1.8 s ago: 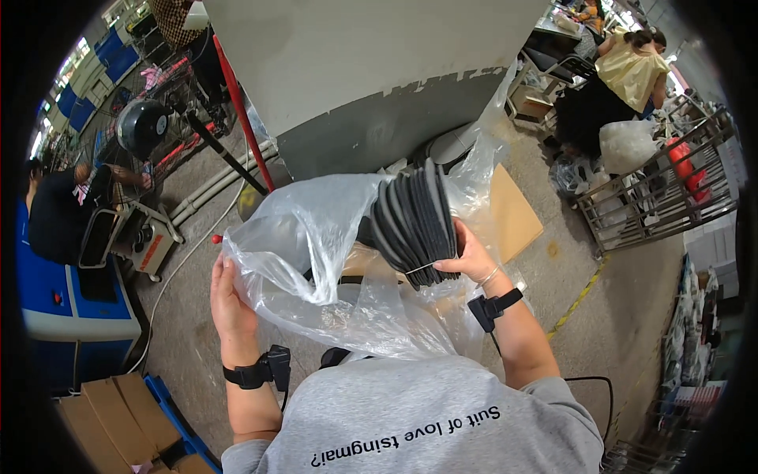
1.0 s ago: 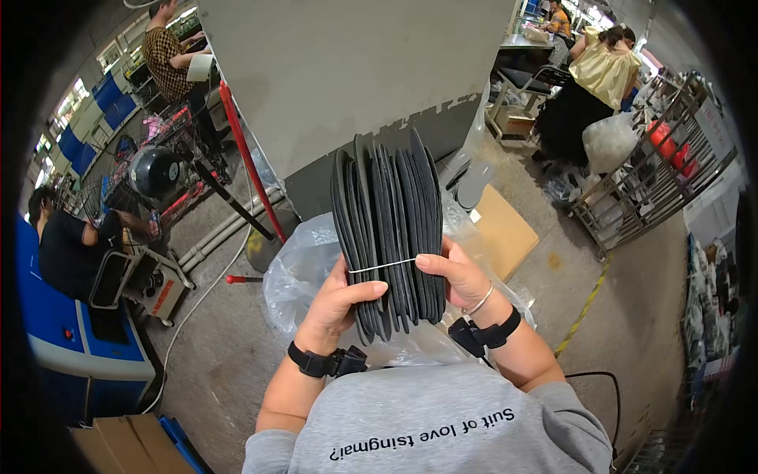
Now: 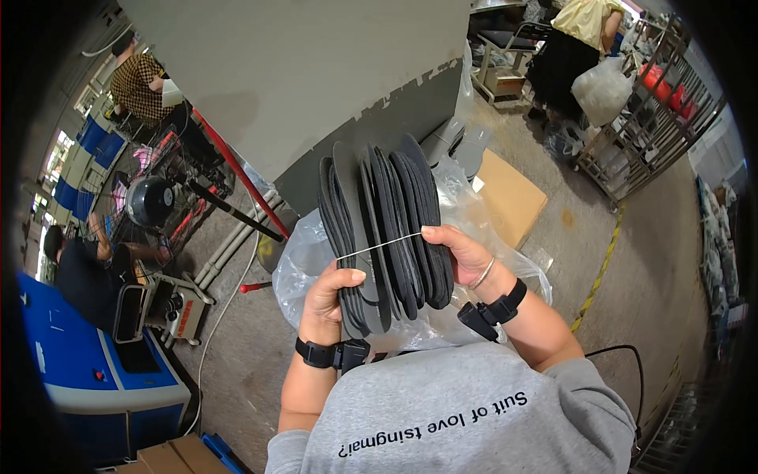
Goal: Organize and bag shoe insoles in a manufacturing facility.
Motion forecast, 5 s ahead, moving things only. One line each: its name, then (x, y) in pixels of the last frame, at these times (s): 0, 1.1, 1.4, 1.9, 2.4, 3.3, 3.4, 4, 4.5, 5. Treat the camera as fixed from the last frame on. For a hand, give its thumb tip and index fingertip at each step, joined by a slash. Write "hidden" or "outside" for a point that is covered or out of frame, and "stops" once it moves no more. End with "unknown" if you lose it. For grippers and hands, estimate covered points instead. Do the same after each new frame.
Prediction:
banded bundle of grey insoles: (385, 231) (348, 230) (345, 229) (346, 228) (346, 226) (333, 251) (334, 251) (362, 255) (373, 253) (373, 250)
left hand: (362, 277)/(376, 246) (345, 276)/(351, 245) (344, 275)/(344, 237) (342, 269)/(342, 230) (346, 271)/(340, 227) (298, 264)/(339, 235) (295, 266)/(344, 234) (322, 260)/(363, 244) (345, 265)/(365, 247) (346, 263)/(364, 248)
right hand: (425, 230)/(408, 235) (401, 274)/(380, 226) (404, 277)/(383, 230) (408, 284)/(387, 234) (407, 286)/(387, 235) (398, 275)/(392, 245) (399, 267)/(400, 227) (382, 275)/(392, 220) (393, 264)/(395, 224) (396, 257)/(400, 226)

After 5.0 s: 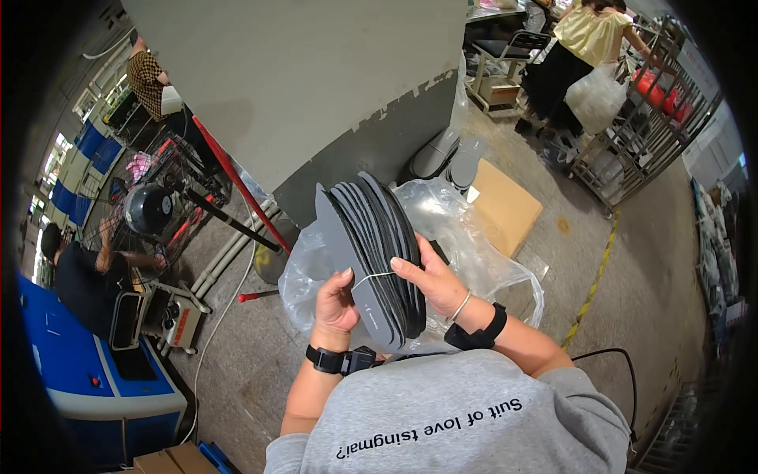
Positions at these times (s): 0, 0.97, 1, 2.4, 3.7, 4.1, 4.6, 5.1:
banded bundle of grey insoles: (372, 258) (450, 203) (441, 207) (407, 295) (486, 267) (528, 208) (500, 217) (499, 215)
large clear plastic bag: (420, 258) (371, 299) (368, 301) (373, 284) (374, 277) (405, 275) (405, 264) (397, 254)
left hand: (346, 271)/(362, 256) (381, 342)/(362, 330) (377, 338)/(356, 325) (351, 303)/(316, 286) (326, 262)/(329, 257) (314, 265)/(316, 258) (319, 235)/(327, 236) (336, 229)/(348, 226)
right hand: (395, 265)/(398, 235) (452, 254)/(451, 207) (440, 262)/(443, 210) (428, 309)/(408, 276) (535, 264)/(492, 263) (543, 204)/(535, 200) (503, 217)/(514, 209) (368, 285)/(367, 287)

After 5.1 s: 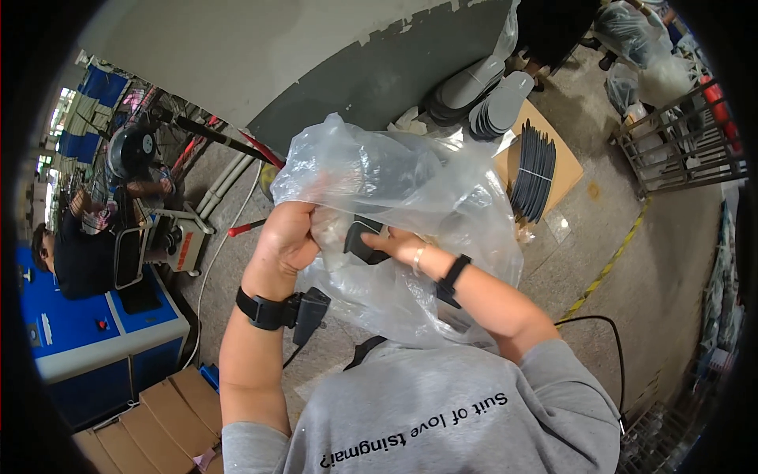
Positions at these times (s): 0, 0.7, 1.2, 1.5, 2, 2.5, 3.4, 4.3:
banded bundle of dark grey insoles: hidden hidden hidden (457, 281) (522, 231) (476, 227) (283, 221) (415, 214)
large clear plastic bag: (397, 225) (401, 229) (381, 233) (379, 214) (404, 224) (419, 239) stops
left hand: (321, 178)/(339, 171) (344, 199)/(360, 193) (299, 188)/(306, 176) (319, 166)/(325, 169) (397, 239)/(382, 219) (398, 250)/(406, 211) (234, 248)/(288, 203) (366, 267)/(358, 191)
right hand: (365, 236)/(366, 234) (345, 224)/(350, 221) (415, 183)/(399, 193) (470, 254)/(448, 265) (562, 228)/(512, 202) (531, 242)/(474, 207) (492, 245)/(528, 216) (463, 230)/(428, 193)

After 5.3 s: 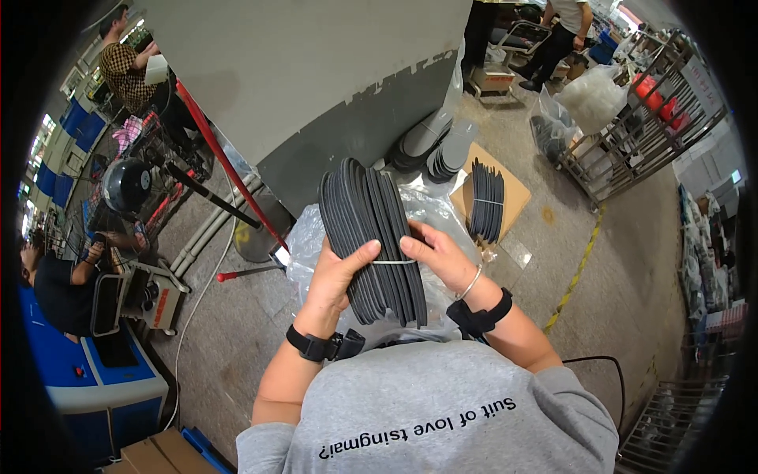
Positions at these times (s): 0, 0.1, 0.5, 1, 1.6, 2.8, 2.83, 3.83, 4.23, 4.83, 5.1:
banded bundle of dark grey insoles: (372, 243) (367, 241) (353, 238) (358, 252) (363, 254) (387, 249) (391, 246) (511, 240) (511, 265) (481, 249) (429, 265)
large clear plastic bag: (379, 267) (379, 267) (379, 267) (379, 267) (379, 267) (379, 267) (379, 267) (369, 252) (379, 272) (379, 269) (396, 242)
left hand: (375, 245)/(359, 220) (362, 234)/(357, 218) (335, 220)/(347, 217) (335, 229)/(351, 228) (337, 228)/(352, 229) (378, 268)/(348, 232) (385, 272)/(356, 232) (287, 257)/(286, 243) (306, 294)/(312, 291) (287, 321)/(297, 313) (365, 305)/(363, 295)
right hand: (403, 246)/(400, 220) (405, 251)/(403, 219) (409, 311)/(399, 248) (441, 256)/(411, 260) (446, 248)/(412, 257) (379, 298)/(424, 232) (385, 294)/(429, 233) (533, 254)/(513, 244) (525, 277)/(512, 265) (485, 256)/(490, 243) (444, 284)/(444, 256)

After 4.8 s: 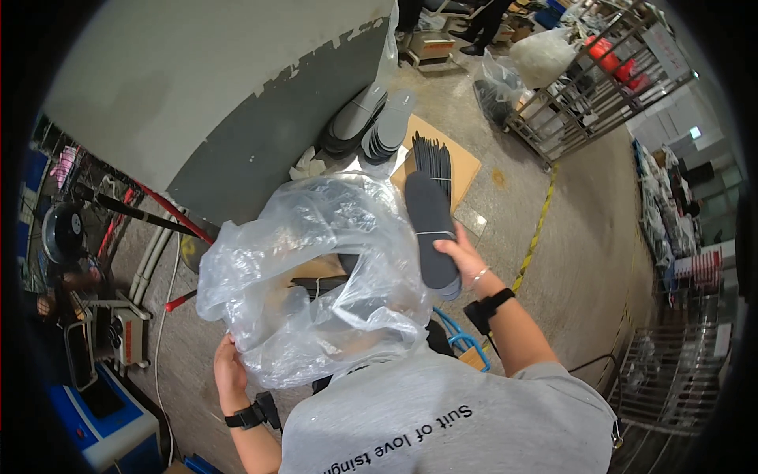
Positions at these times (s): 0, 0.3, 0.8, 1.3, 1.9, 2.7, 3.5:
banded bundle of dark grey insoles: (432, 233) (378, 258) (388, 253) (448, 209) (408, 225) (374, 251) (386, 244)
large clear plastic bag: (320, 278) (323, 259) (326, 256) hidden hidden (241, 428) (277, 358)
left hand: (240, 346)/(247, 335) (314, 317)/(310, 304) (337, 279)/(334, 274) unknown
right hand: (438, 243)/(443, 224) (397, 278)/(393, 243) (418, 270)/(407, 246) (473, 222)/(449, 216) (417, 248)/(433, 210) (391, 268)/(392, 231) (425, 268)/(415, 242)

